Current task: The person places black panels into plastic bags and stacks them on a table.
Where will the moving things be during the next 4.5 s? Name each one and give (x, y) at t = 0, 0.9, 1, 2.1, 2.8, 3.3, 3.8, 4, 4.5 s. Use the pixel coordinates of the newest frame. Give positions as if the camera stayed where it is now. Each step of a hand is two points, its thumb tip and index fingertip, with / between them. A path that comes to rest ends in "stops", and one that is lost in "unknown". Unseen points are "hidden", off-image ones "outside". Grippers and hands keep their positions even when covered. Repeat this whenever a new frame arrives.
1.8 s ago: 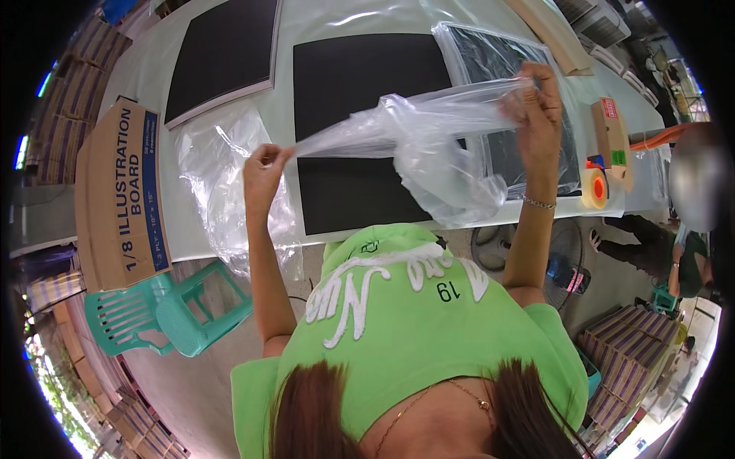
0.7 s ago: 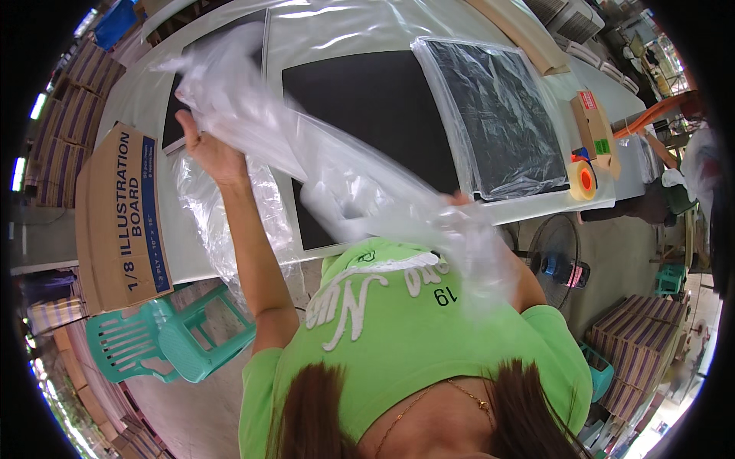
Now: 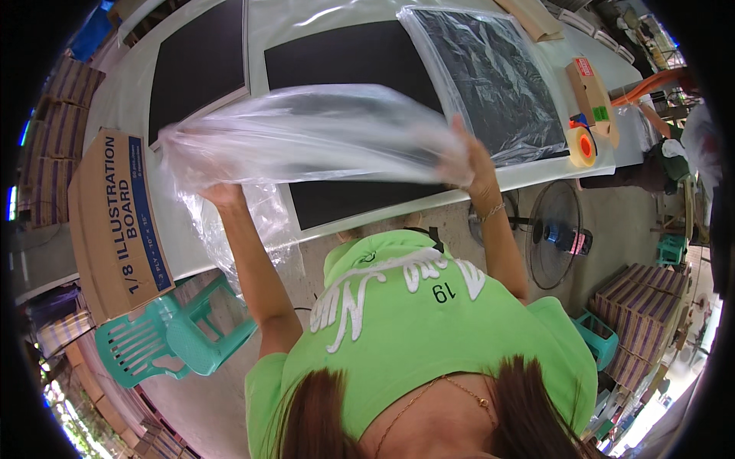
clear plastic bag: (322, 135) (388, 221) (389, 221) (385, 203) (269, 35) outside (355, 26) (379, 27) (455, 193)
large black panel with white back: (354, 98) (354, 98) (354, 98) (369, 115) (337, 30) (362, 51) (372, 48) (382, 41) (459, 205)
left hand: (178, 160)/(184, 140) (296, 257)/(290, 221) (297, 256)/(289, 218) (286, 245)/(293, 213) unknown
right hand: (472, 116)/(433, 127) (478, 205)/(473, 180) (476, 203)/(471, 176) (486, 183)/(471, 159) (607, 45)/(617, 29) unknown

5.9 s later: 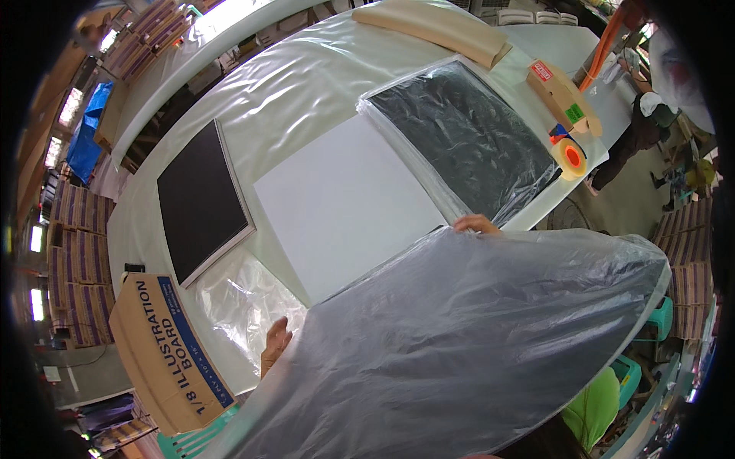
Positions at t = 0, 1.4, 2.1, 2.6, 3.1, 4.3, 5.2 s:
clear plastic bag: (442, 344) (467, 139) stops
large black panel with white back: (442, 350) (468, 142) stops
left hand: (296, 341)/(291, 323) (473, 216)/(436, 194) (391, 350)/(386, 346) (300, 339)/(276, 335) (276, 339)/(270, 332) (279, 332)/(268, 326) (288, 340)/(277, 337)
right hand: (469, 254)/(457, 237) (545, 150)/(547, 146) (496, 159)/(489, 153) (321, 325)/(303, 326) (298, 324)/(288, 319) (326, 313)/(323, 313) (334, 314)/(331, 315)

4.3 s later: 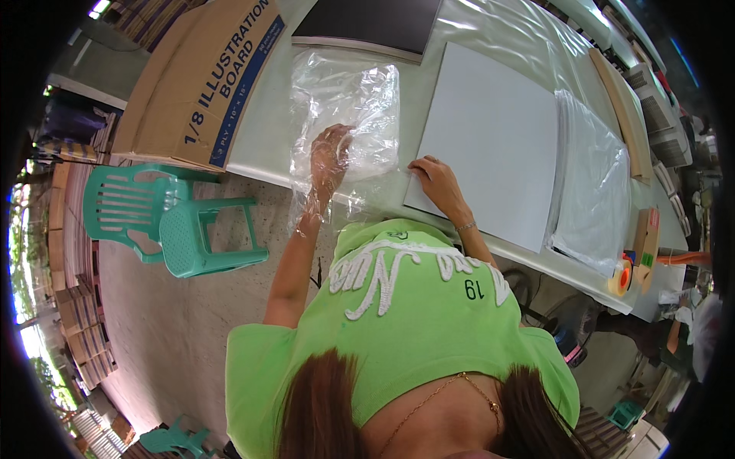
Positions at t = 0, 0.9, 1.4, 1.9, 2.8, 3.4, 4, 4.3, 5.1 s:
clear plastic bag: (345, 132) (344, 137) (344, 134) (345, 142) (348, 145) (363, 164) (395, 173) (433, 191) (548, 193)
left hand: (351, 146)/(351, 131) (360, 158)/(354, 145) (346, 154)/(343, 148) (341, 158)/(345, 148) (329, 180)/(326, 178) (338, 236)/(337, 238) (363, 278)/(360, 276) (442, 265)/(445, 261) (457, 213)/(455, 186)
right hand: (419, 170)/(414, 168) (418, 179)/(414, 177) (419, 178)/(415, 178) (419, 179)/(414, 178) (418, 180)/(413, 180) (412, 187)/(407, 186) (432, 208)/(424, 206) (446, 249)/(439, 213) (601, 189)/(595, 170)

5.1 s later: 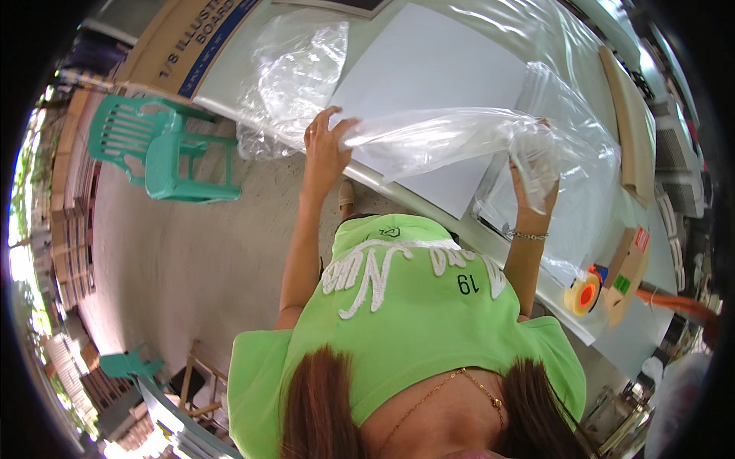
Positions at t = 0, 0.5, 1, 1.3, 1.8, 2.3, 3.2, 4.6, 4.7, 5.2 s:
clear plastic bag: (459, 138) (491, 191) (470, 181) (452, 178) (483, 182) (540, 114) outside (455, 45) (455, 44) (468, 47)
pile of clear plastic bags: (289, 86) (290, 69) (278, 44) (282, 34) stops
left hand: (352, 146)/(349, 117) (307, 100)/(295, 84) (275, 60)/(273, 57) (398, 110)/(412, 104) (449, 137)/(445, 140) (519, 47)/(506, 50) (483, 25)/(482, 15) (428, 64)/(430, 71) (426, 65)/(429, 69) (427, 72)/(424, 78)
right hand: (538, 145)/(533, 123) (562, 208)/(585, 217) (455, 195)/(491, 172) (475, 210)/(483, 196) (521, 205)/(516, 200) (630, 189)/(638, 187) (523, 43)/(506, 29) (445, 97)/(459, 77) (443, 97)/(457, 77) (453, 83)/(456, 77)

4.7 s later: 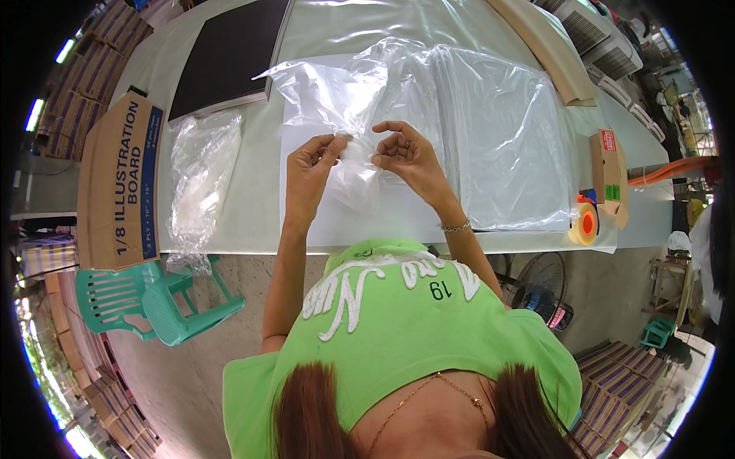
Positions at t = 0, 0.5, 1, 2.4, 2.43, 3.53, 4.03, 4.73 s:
clear plastic bag: (356, 101) (369, 100) (396, 123) (429, 139) (425, 135) (414, 139) (423, 143) (406, 148)
left hand: (343, 143)/(347, 141) (349, 152)/(349, 157) (301, 148)/(316, 145) outside outside (337, 141)/(356, 137) (373, 166)/(375, 156) (349, 156)/(356, 157)
right hand: (375, 163)/(376, 132) (377, 147)/(376, 139) (498, 147)/(495, 138) (396, 195)/(399, 177) (397, 194)/(400, 177) (391, 197)/(399, 180) (401, 194)/(407, 181) (417, 192)/(416, 184)

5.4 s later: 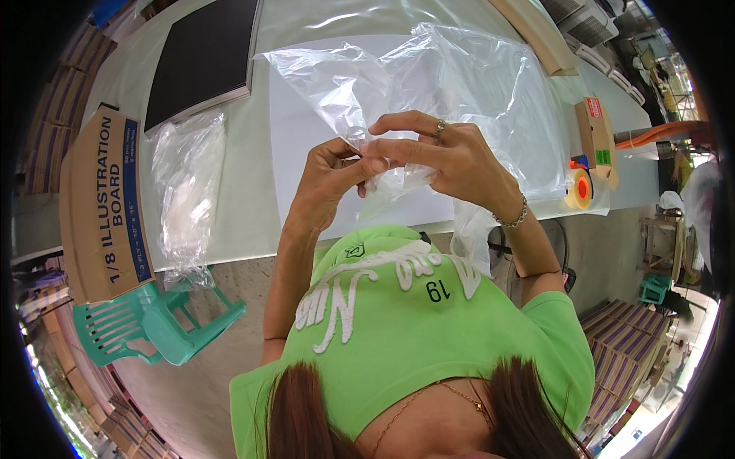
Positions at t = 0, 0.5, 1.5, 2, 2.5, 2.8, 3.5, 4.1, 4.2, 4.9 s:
clear plastic bag: (379, 103) (355, 134) (446, 181) (359, 190) (384, 199) (369, 221) (378, 243) (376, 252) stops
large white-faced panel: (322, 126) (322, 126) (322, 126) (322, 126) (322, 126) (322, 126) (322, 126) (373, 175) (371, 177) (366, 190)
left hand: (380, 158)/(378, 157) (334, 146)/(339, 149) (317, 195)/(353, 165) (204, 141)/(219, 123) (246, 177)/(258, 161) (229, 179)/(260, 168) (214, 262)/(236, 236) (287, 266)/(280, 227) (290, 265)/(282, 225) (294, 267)/(282, 232)
right hand: (419, 152)/(381, 150) (423, 155)/(415, 150) (502, 121)/(486, 112) (487, 204)/(460, 205) (482, 193)/(461, 203) (472, 232)/(453, 247) (488, 228)/(472, 224) (465, 241)/(465, 211) (461, 239)/(461, 208) (468, 238)/(467, 208)

